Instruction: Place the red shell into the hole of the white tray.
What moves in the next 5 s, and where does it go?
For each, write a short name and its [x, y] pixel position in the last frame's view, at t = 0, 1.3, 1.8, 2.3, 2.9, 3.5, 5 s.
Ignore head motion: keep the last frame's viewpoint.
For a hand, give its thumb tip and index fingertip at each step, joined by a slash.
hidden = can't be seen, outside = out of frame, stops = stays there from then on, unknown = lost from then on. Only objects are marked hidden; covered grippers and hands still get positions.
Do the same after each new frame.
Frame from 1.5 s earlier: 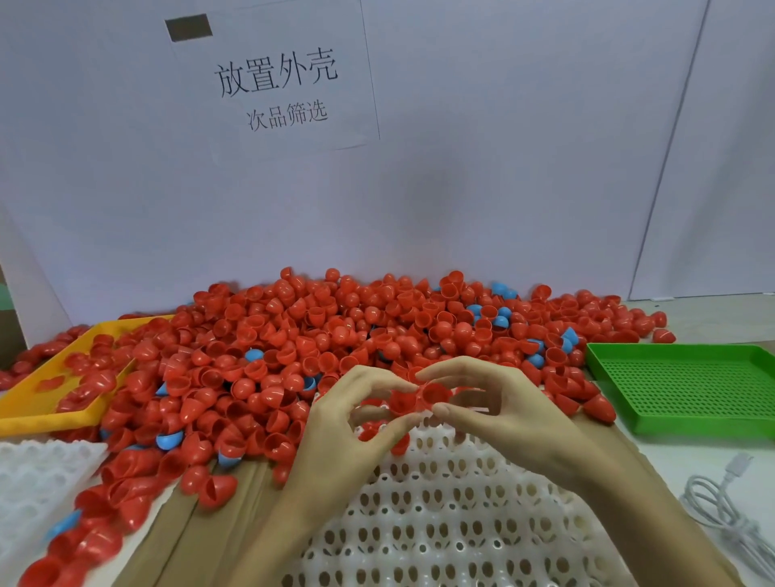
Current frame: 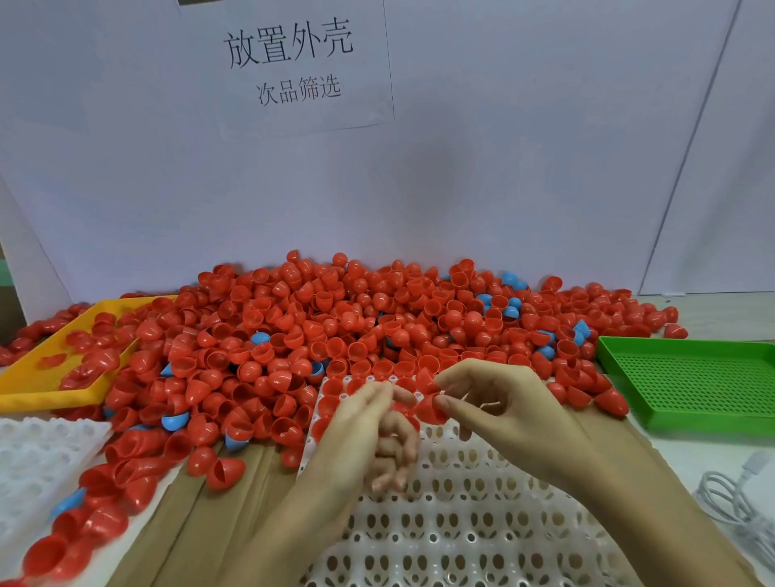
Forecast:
red plastic half shell: [426, 381] [433, 406] stops
red plastic half shell: [431, 409] [437, 428] stops
red plastic half shell: hidden hidden hidden hidden [420, 384] [411, 386] [436, 369]
red plastic half shell: hidden hidden hidden hidden [452, 381] [438, 376] [424, 400]
left hand: [387, 386]/[411, 402] [366, 343]/[378, 377] [415, 300]/[413, 289] [413, 315]/[420, 303] [435, 392]/[419, 362] [407, 373]/[413, 365] [423, 380]/[430, 374]
right hand: [441, 403]/[437, 392] [472, 374]/[466, 387] [476, 371]/[470, 382] [474, 372]/[468, 385] [470, 370]/[458, 370] [447, 384]/[442, 385] [452, 377]/[436, 384]

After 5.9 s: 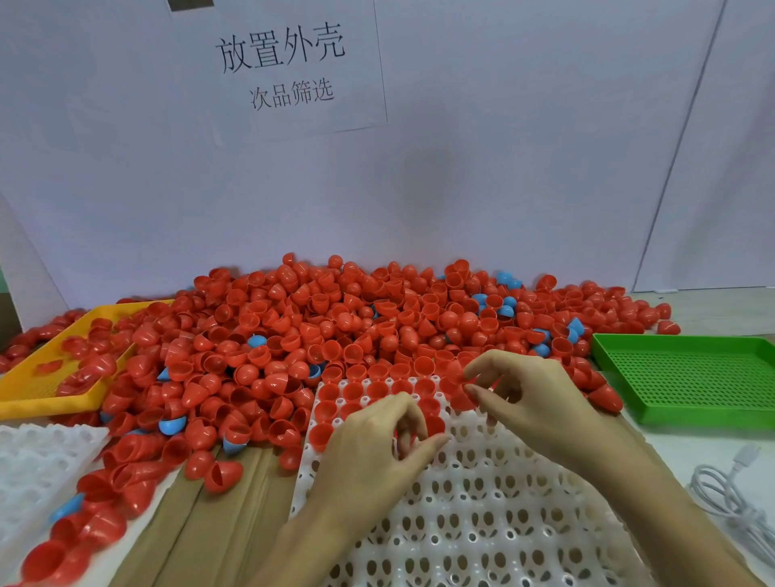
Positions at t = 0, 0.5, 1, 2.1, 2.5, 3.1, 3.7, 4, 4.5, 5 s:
red plastic half shell: [458, 373] [455, 405] stops
red plastic half shell: [463, 398] [462, 429] stops
red plastic half shell: hidden hidden hidden [346, 307] [418, 397] [382, 391] [377, 395] [382, 398] [390, 391] [408, 390]
red plastic half shell: hidden hidden hidden hidden [474, 375] [451, 361] [408, 365] [398, 370] [416, 385] [434, 401]
red plastic half shell: hidden hidden hidden hidden hidden [482, 360] [439, 355] [419, 353] hidden hidden
left hand: [451, 438]/[425, 440] [453, 450]/[424, 457] [402, 315]/[395, 322] [359, 309]/[365, 295] [448, 397]/[437, 382] [412, 388]/[405, 350] [406, 386]/[397, 340] [412, 389]/[393, 332] [416, 391]/[399, 346] [425, 391]/[405, 369]
right hand: [469, 392]/[463, 382] [460, 394]/[462, 403] [468, 375]/[466, 395] [470, 375]/[468, 395] [453, 380]/[444, 344] [471, 365]/[461, 358] [432, 348]/[415, 329] [414, 360]/[400, 342] [436, 329]/[428, 319] [445, 396]/[441, 397]

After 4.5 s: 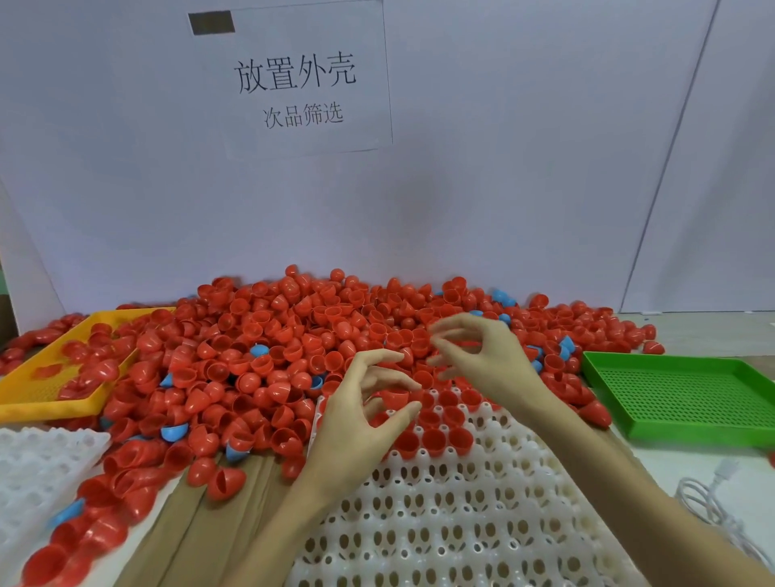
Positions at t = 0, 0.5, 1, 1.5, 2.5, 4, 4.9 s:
red plastic half shell: [395, 401] [412, 400] [414, 418] [399, 407] [471, 378] [478, 418] [478, 418]
red plastic half shell: [421, 395] [438, 411] [427, 388] [428, 410] [480, 402] [487, 439] [487, 439]
left hand: [419, 402]/[404, 358] [428, 401]/[408, 380] [411, 384]/[432, 412] [376, 355]/[419, 433] [432, 405]/[415, 394] [449, 436]/[458, 406] [439, 436]/[451, 404]
right hand: [437, 343]/[430, 333] [446, 407]/[442, 407] [450, 402]/[429, 390] [439, 421]/[433, 421] [487, 398]/[477, 386] [486, 390]/[478, 395] [449, 323]/[439, 299]

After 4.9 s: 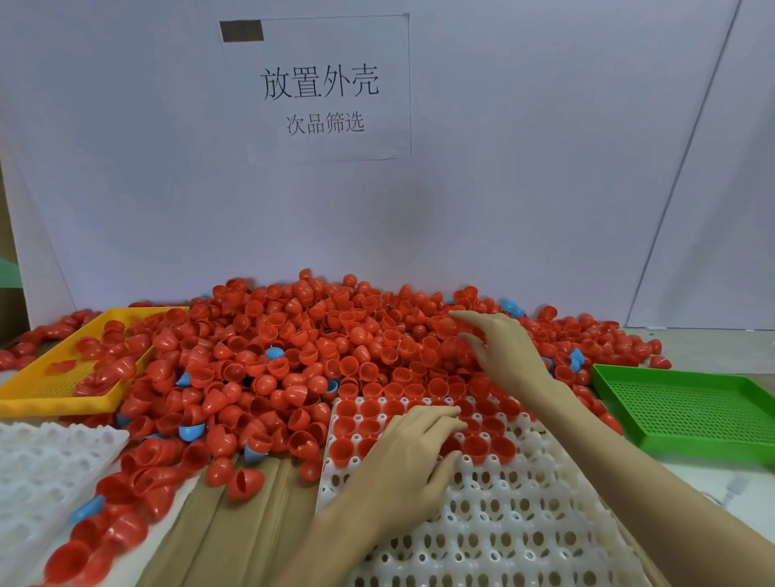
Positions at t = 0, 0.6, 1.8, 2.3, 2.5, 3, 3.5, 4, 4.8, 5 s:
red plastic half shell: hidden [452, 423] [426, 413] [433, 393] [434, 394] [444, 374] [454, 408] [455, 392] [522, 425] [521, 424]
red plastic half shell: [448, 326] [452, 396] [452, 395] [461, 399] [464, 401] [449, 408] [459, 424] [461, 429] [531, 447] [531, 447]
left hand: [459, 443]/[470, 412] [470, 420]/[455, 380] [415, 390]/[427, 393] [448, 402]/[441, 396] [444, 397]/[447, 403] [440, 382]/[440, 452] [489, 430]/[453, 405] [455, 407]/[451, 373] [469, 423]/[476, 458] [463, 420]/[473, 457]
right hand: [464, 332]/[455, 307] [463, 402]/[447, 373] [471, 394]/[456, 363] [469, 397]/[458, 396] [477, 392]/[465, 408] [463, 412]/[454, 385] [464, 406]/[465, 417] [464, 419]/[458, 402] [522, 425]/[522, 427] [511, 405]/[522, 426]

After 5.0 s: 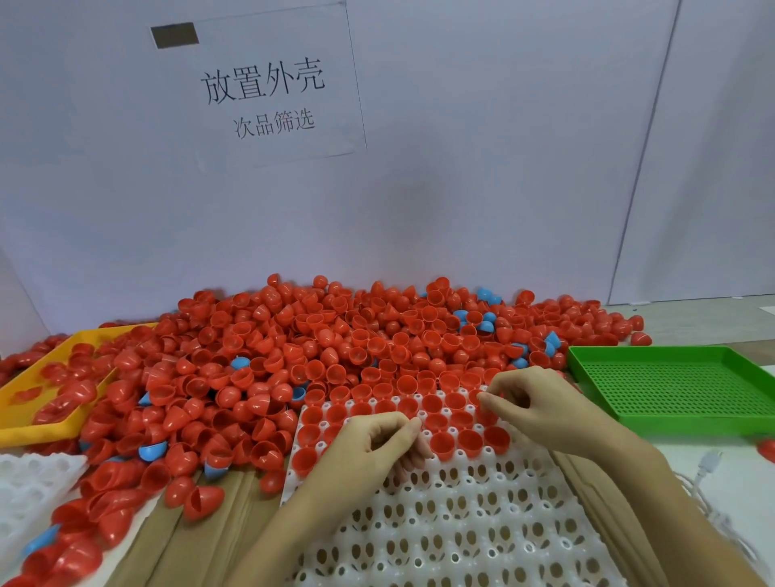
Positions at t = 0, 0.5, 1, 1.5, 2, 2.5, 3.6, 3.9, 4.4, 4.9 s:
red plastic half shell: hidden hidden [369, 337] [395, 348] [427, 405] [437, 392] [455, 382] [477, 389] [509, 400] [514, 413]
red plastic half shell: hidden hidden hidden hidden hidden [423, 408] [417, 412] [427, 426] [525, 416] [524, 435]
left hand: [418, 418]/[430, 455] [372, 338]/[379, 320] [355, 344]/[366, 326] [412, 365]/[398, 333] [441, 429]/[438, 402] [432, 421]/[423, 394] [436, 427]/[421, 395] [443, 441]/[426, 404] [467, 497]/[439, 480] [467, 497]/[439, 480]
right hand: [474, 397]/[486, 418] [475, 383]/[490, 412] [475, 380]/[482, 408] [470, 376]/[468, 392] [440, 404]/[429, 400] [442, 388]/[439, 403] [429, 393]/[434, 374] [429, 416]/[426, 405] [521, 409]/[519, 405] [510, 424]/[511, 423]

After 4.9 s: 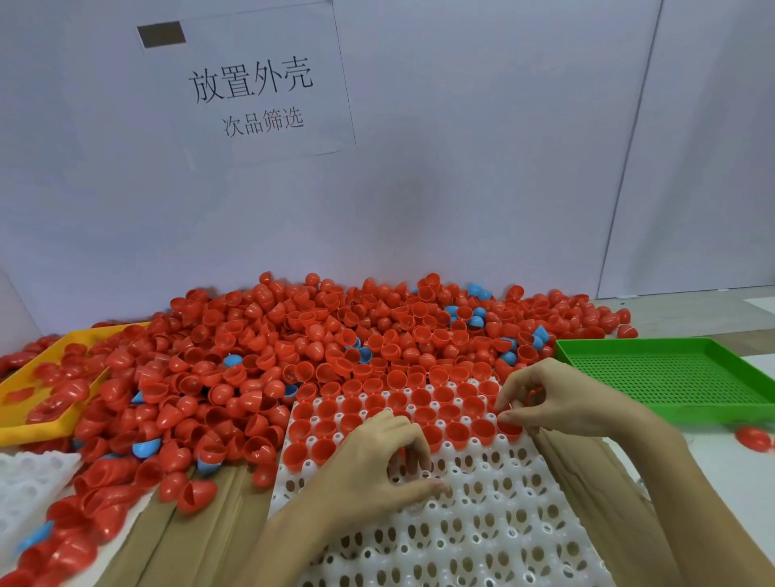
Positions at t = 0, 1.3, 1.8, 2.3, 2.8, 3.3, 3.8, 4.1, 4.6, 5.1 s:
red plastic half shell: hidden hidden [364, 324] [404, 397] [401, 408] [383, 390] [379, 401] [360, 423] [282, 478] [282, 480]
red plastic half shell: hidden hidden hidden [387, 411] [377, 405] [368, 412] [392, 427] [378, 445] [305, 501] [304, 502]
left hand: [453, 486]/[426, 470] [351, 351]/[368, 315] [357, 339]/[356, 337] [387, 405]/[391, 420] [388, 417]/[375, 379] [353, 374]/[385, 413] [364, 389]/[398, 416] [281, 367]/[309, 395] [267, 376]/[278, 418] [276, 376]/[282, 413]
right hand: [497, 416]/[497, 415] [464, 374]/[465, 395] [461, 377]/[463, 400] [420, 393]/[401, 370] [413, 409]/[408, 415] [403, 404]/[399, 384] [387, 421]/[388, 410] [363, 437]/[367, 432] [285, 487]/[287, 478] [337, 445]/[342, 451]

